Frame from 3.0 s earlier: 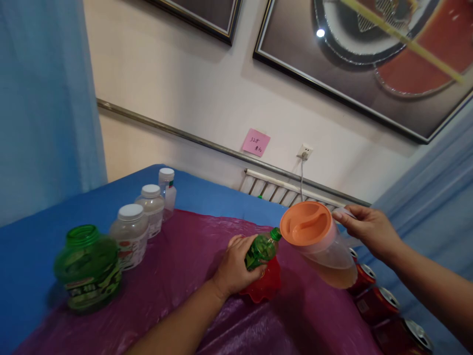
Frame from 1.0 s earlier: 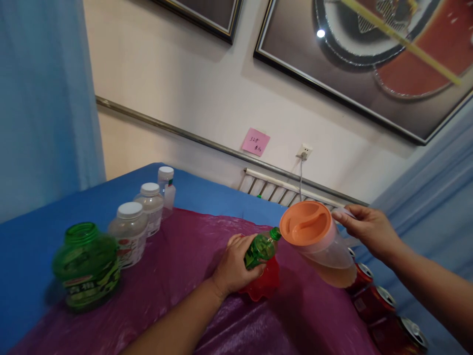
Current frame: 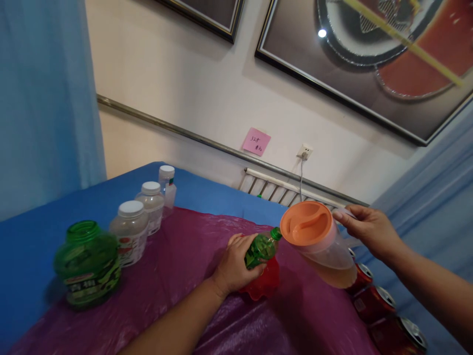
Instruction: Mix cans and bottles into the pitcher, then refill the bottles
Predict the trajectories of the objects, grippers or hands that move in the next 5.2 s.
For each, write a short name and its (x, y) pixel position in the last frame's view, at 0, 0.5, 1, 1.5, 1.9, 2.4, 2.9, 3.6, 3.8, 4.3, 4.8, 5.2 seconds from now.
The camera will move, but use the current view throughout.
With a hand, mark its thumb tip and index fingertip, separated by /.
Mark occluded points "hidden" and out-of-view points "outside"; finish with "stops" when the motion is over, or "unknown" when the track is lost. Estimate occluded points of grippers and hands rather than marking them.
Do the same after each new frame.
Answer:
clear pitcher with orange lid: (321, 245) (321, 244) (321, 244) (320, 244) (320, 244) (321, 244) (318, 247) (305, 237) (301, 234) (305, 235) (317, 231) (317, 231)
green plastic bottle: (261, 249) (261, 249) (261, 249) (261, 249) (261, 250) (261, 249) (262, 249) (257, 245) (256, 243) (259, 244) (262, 245) (271, 252)
left hand: (261, 265)/(263, 238) (261, 266)/(263, 238) (261, 266)/(262, 238) (262, 266)/(262, 238) (261, 266)/(262, 238) (262, 266)/(263, 238) (261, 266)/(263, 239) (259, 252)/(256, 233) (259, 249)/(254, 232) (262, 252)/(255, 230) (263, 255)/(252, 230) (266, 265)/(257, 233)
right hand: (332, 212)/(347, 227) (331, 212)/(350, 228) (331, 212)/(352, 228) (331, 212)/(352, 227) (332, 213)/(353, 228) (331, 212)/(353, 228) (334, 217)/(349, 234) (331, 226)/(335, 242) (326, 227)/(327, 243) (331, 232)/(324, 242) (273, 273)/(282, 241) (269, 271)/(279, 245)

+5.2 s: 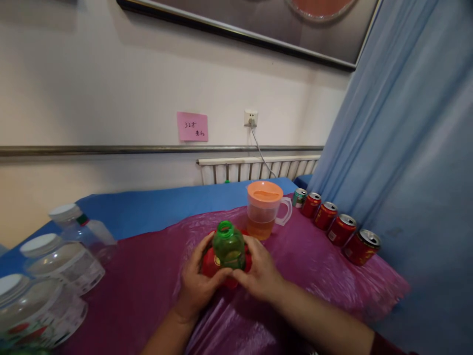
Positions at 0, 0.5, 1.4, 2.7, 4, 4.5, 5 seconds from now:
green plastic bottle: (229, 248) (269, 236) (322, 219) (291, 191) (295, 198) stops
green plastic bottle: outside outside outside outside outside outside (114, 292)
left hand: (226, 265)/(211, 236) (215, 249)/(211, 235) (216, 246)/(214, 239) (215, 248)/(215, 241) outside outside (145, 301)/(113, 296)

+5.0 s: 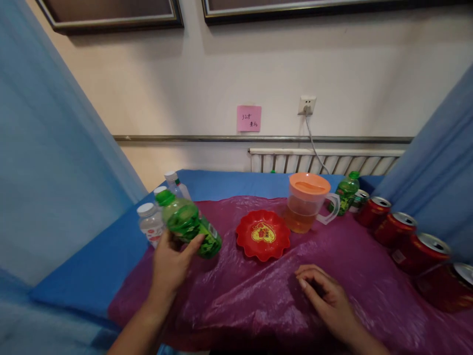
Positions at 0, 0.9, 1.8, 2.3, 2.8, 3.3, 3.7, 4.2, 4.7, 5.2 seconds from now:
clear pitcher with orange lid: (305, 203) (302, 200) (310, 204) (313, 209) (311, 208) (312, 207) (311, 205) (313, 204) (312, 203) (311, 201)
green plastic bottle: (188, 224) (256, 211) (260, 214) (261, 215) stops
left hand: (202, 232)/(187, 224) (259, 222)/(251, 204) (262, 227)/(258, 208) (262, 227)/(258, 208) (262, 229)/(259, 209) stops
right hand: (303, 280)/(299, 286) (323, 198)/(327, 200) (333, 176)/(343, 189) (328, 175)/(340, 187) (323, 174)/(340, 189) (322, 173)/(341, 186) (320, 174)/(340, 183) (318, 174)/(339, 182) (315, 172)/(338, 180) (312, 169)/(337, 177)

